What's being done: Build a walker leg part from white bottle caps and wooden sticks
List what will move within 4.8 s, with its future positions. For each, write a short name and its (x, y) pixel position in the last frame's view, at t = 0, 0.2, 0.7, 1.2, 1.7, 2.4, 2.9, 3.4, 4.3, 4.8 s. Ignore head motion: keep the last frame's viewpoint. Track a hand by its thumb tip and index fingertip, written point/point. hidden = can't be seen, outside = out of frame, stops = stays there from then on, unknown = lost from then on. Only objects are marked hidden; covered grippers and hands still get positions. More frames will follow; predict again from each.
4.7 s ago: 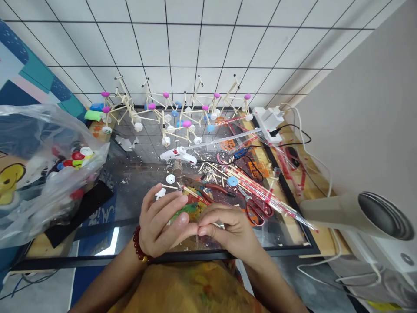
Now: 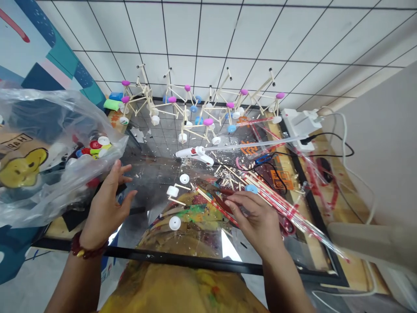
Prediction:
white bottle cap with attached stick: (173, 191) (173, 191) (173, 191) (173, 191) (173, 191) (160, 191) (153, 190) stops
short wooden stick: (177, 202) (177, 202) (177, 202) (177, 202) (177, 202) (167, 196) (158, 195) (158, 194) (158, 197) (155, 198)
left hand: (137, 190)/(121, 162) (127, 189)/(125, 180) unknown
right hand: (229, 202)/(227, 200) (221, 206)/(217, 203) (169, 256)/(156, 257) (240, 228)/(238, 213) (196, 210)/(190, 206) (189, 194)/(184, 192) (171, 182)/(170, 184) (171, 183)/(171, 186) (174, 189)/(170, 187) (169, 198)/(169, 202)

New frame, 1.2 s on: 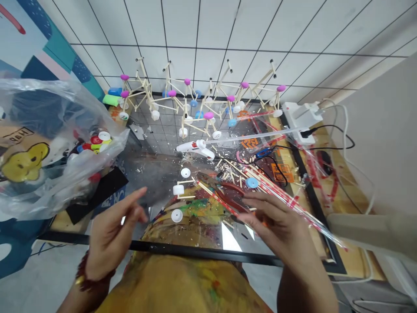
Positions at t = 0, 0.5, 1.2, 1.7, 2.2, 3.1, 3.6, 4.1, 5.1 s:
white bottle cap with attached stick: (178, 190) (178, 190) (161, 183) (154, 182) (154, 182) (153, 183) (153, 184) (154, 181) (154, 180)
short wooden stick: (186, 197) (186, 197) (168, 187) (160, 186) stops
left hand: (140, 209)/(142, 188) (172, 194)/(175, 184) (158, 192)/(162, 182) (155, 191)/(156, 183) (154, 190)/(155, 184) (154, 191)/(155, 184) (154, 191)/(156, 185) (155, 190)/(155, 183) (156, 190)/(157, 179)
right hand: (240, 217)/(239, 203) (197, 203)/(191, 199) (190, 187)/(185, 185) (171, 176)/(171, 178) (171, 177)/(171, 179) (175, 182)/(171, 180) (170, 191)/(170, 195) (172, 190)/(171, 195) (175, 190)/(171, 192)

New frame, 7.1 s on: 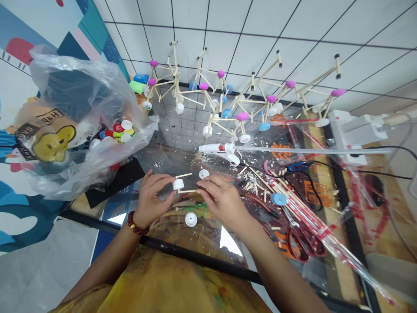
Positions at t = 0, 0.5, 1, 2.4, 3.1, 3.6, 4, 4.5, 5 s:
white hot glue gun: (220, 150) (220, 151) (223, 149) (206, 193) (210, 198) (226, 182) (218, 158) (202, 150) (205, 148)
left hand: (173, 190)/(176, 182) (172, 189)/(176, 182) (172, 189)/(175, 181) (172, 190)/(175, 183) (172, 189)/(175, 183) (169, 190)/(171, 176) (164, 186)/(166, 171) (165, 185)/(167, 171) (132, 181)/(162, 188)
right hand: (201, 190)/(196, 187) (228, 165)/(232, 153) (221, 157)/(221, 152) (208, 200)/(204, 197) (213, 205)/(209, 202) (223, 192)/(220, 190) (214, 166)/(216, 160) (202, 158)/(202, 152) (227, 181)/(224, 163)

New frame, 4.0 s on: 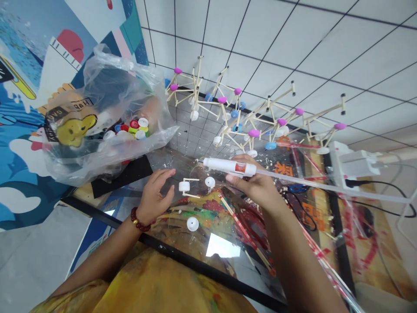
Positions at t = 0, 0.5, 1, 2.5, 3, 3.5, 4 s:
white hot glue gun: (231, 167) (212, 157) (216, 156) stops
left hand: (171, 186)/(177, 172) (173, 185)/(178, 172) (151, 176)/(180, 187) (229, 250)/(251, 253) (252, 276)/(261, 274) (236, 266)/(250, 269) (191, 226)/(212, 227)
right hand: (226, 174)/(228, 168) (211, 165)/(211, 159) (237, 191)/(235, 173) (277, 236)/(269, 237) (320, 217)/(308, 220) (291, 220)/(278, 217) (261, 255)/(265, 258)

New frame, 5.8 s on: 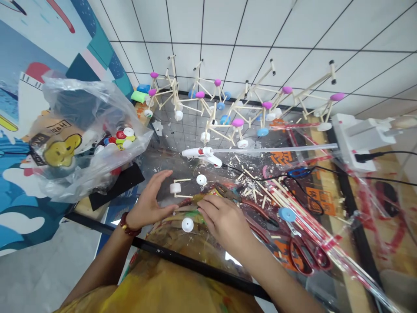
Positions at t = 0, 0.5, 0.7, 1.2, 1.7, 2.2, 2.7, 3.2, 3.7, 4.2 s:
left hand: (177, 202)/(174, 174) (171, 195)/(175, 183) (171, 193)/(175, 184) (172, 193)/(176, 185) (171, 193)/(175, 181) (172, 193)/(175, 183) (155, 188)/(156, 181) unknown
right hand: (205, 209)/(198, 206) (192, 198)/(189, 197) (193, 198)/(189, 199) (193, 198)/(188, 197) (196, 196)/(192, 190) (195, 196)/(192, 194) (241, 213)/(235, 210) (302, 224)/(293, 222) (272, 189)/(266, 190) (274, 186)/(265, 183)

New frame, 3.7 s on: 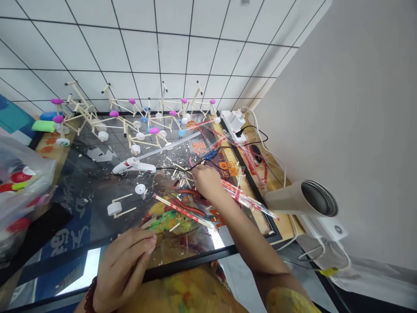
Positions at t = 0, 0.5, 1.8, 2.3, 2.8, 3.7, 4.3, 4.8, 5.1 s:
red-handled pliers: (194, 201) (194, 201) (194, 201) (191, 198) (186, 223) (183, 238) (185, 241) (187, 240) (184, 234)
long wooden stick: hidden (191, 212) hidden (103, 263) (117, 254) (119, 257) (124, 253) (126, 256) (120, 253)
left hand: (145, 247)/(154, 243) (140, 244)/(147, 237) unknown
right hand: (196, 175)/(195, 177) (194, 172)/(190, 172) (177, 218)/(174, 207) (193, 208)/(193, 204) (180, 249)/(175, 252) (176, 260)/(165, 253) (186, 260)/(166, 259) (191, 253)/(173, 253) (190, 243)/(178, 249)

